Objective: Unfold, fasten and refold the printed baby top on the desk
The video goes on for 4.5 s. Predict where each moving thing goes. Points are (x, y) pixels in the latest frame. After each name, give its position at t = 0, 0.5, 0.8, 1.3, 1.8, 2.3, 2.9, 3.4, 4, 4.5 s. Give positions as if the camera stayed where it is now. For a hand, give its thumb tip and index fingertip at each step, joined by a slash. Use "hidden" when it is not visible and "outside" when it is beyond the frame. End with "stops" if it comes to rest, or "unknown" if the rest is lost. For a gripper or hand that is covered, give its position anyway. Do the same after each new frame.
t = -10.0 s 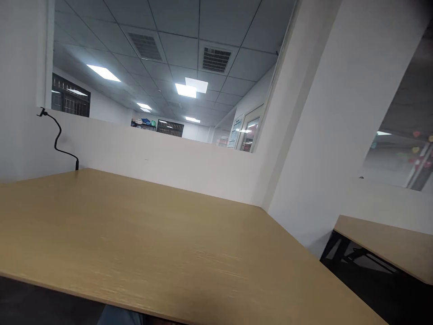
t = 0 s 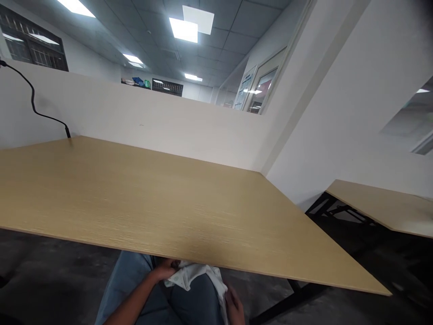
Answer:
white printed baby top: (200, 274) (206, 277) (213, 308) (195, 215) (192, 203) (189, 205) (188, 205) (189, 214) (187, 206) (189, 207)
right hand: (224, 292)/(222, 287) (234, 291)/(233, 300) unknown

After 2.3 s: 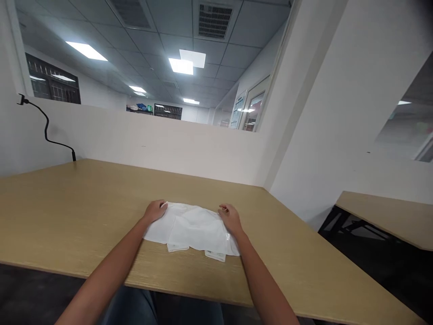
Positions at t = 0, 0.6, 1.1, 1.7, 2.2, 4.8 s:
white printed baby top: (192, 227) (190, 228) (192, 238) (190, 228) (192, 230) (193, 227)
left hand: (167, 204)/(164, 210) (166, 204)/(164, 209) (166, 205)/(164, 210) (162, 202)/(162, 203) (180, 212)/(180, 213) (180, 210)/(179, 208)
right hand: (220, 210)/(220, 207) (201, 230)/(200, 234) (203, 221)/(197, 224) (213, 212)/(210, 210) (215, 216)/(214, 212) (218, 215)/(219, 212)

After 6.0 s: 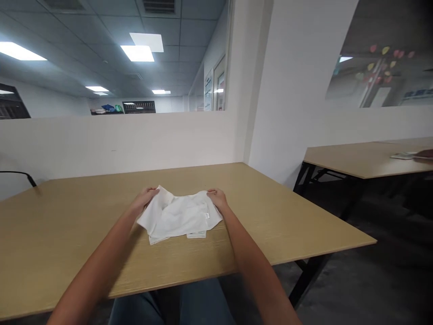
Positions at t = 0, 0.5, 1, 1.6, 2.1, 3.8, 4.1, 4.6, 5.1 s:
left hand: (161, 189)/(159, 190) (160, 198)/(159, 200) (163, 208)/(163, 209) (160, 211)/(160, 212) (152, 212)/(154, 209) (147, 208)/(148, 210) (151, 208)/(152, 207) (151, 206)/(152, 204) (174, 226)/(174, 222)
right hand: (209, 195)/(208, 193) (202, 192)/(203, 186) (196, 195)/(191, 192) (203, 212)/(207, 211) (206, 205)/(205, 204) (210, 193)/(212, 198) (205, 203)/(206, 200) (210, 200)/(210, 197) (197, 206)/(197, 201)

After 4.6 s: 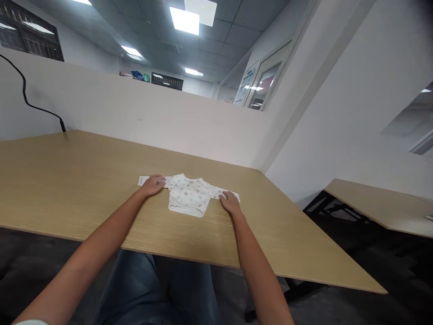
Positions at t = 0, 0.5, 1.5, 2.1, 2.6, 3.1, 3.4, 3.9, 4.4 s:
left hand: (166, 182)/(166, 181) (185, 208)/(186, 204) (167, 186)/(168, 183) (166, 186)/(167, 183) (166, 187)/(168, 183) (167, 186)/(166, 181) (164, 183)/(162, 180) (187, 191)/(187, 186) (190, 198)/(188, 188)
right hand: (221, 195)/(221, 193) (209, 196)/(209, 192) (203, 195)/(203, 190) (193, 206)/(191, 206) (198, 214)/(197, 215) unknown

